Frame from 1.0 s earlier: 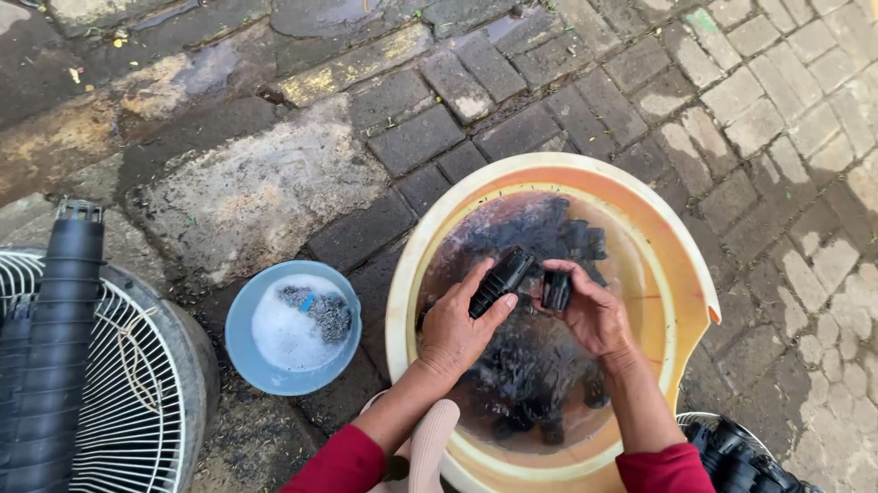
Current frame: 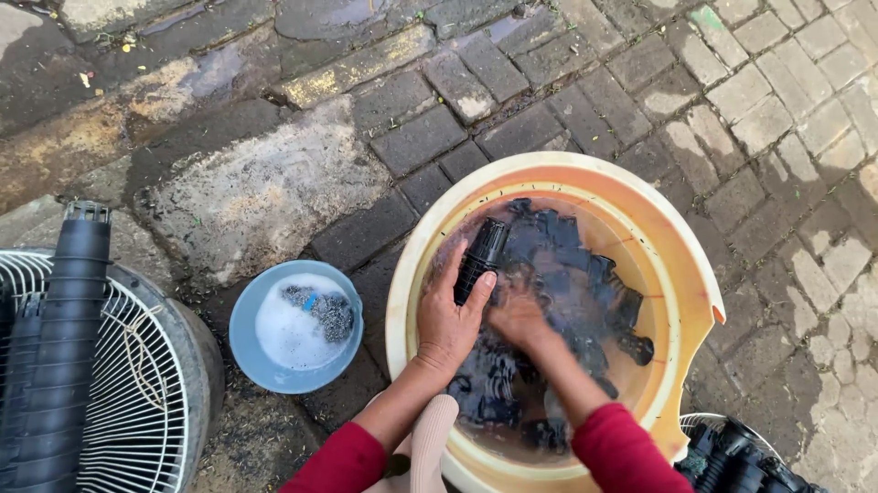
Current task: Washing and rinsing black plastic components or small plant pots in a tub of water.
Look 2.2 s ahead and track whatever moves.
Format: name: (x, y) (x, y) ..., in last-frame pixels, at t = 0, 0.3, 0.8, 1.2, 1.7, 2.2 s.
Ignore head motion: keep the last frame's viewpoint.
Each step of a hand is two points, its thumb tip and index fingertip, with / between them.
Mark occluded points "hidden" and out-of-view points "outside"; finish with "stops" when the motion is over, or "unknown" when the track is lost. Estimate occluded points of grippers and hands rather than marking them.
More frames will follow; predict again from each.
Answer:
small black plastic net pot: hidden hidden (526, 326) (505, 336) hidden hidden
right hand: (490, 307)/(500, 284) (503, 325)/(496, 325) (539, 307)/(525, 301) (538, 350)/(527, 323) (500, 287)/(506, 270) (518, 302)/(524, 290)

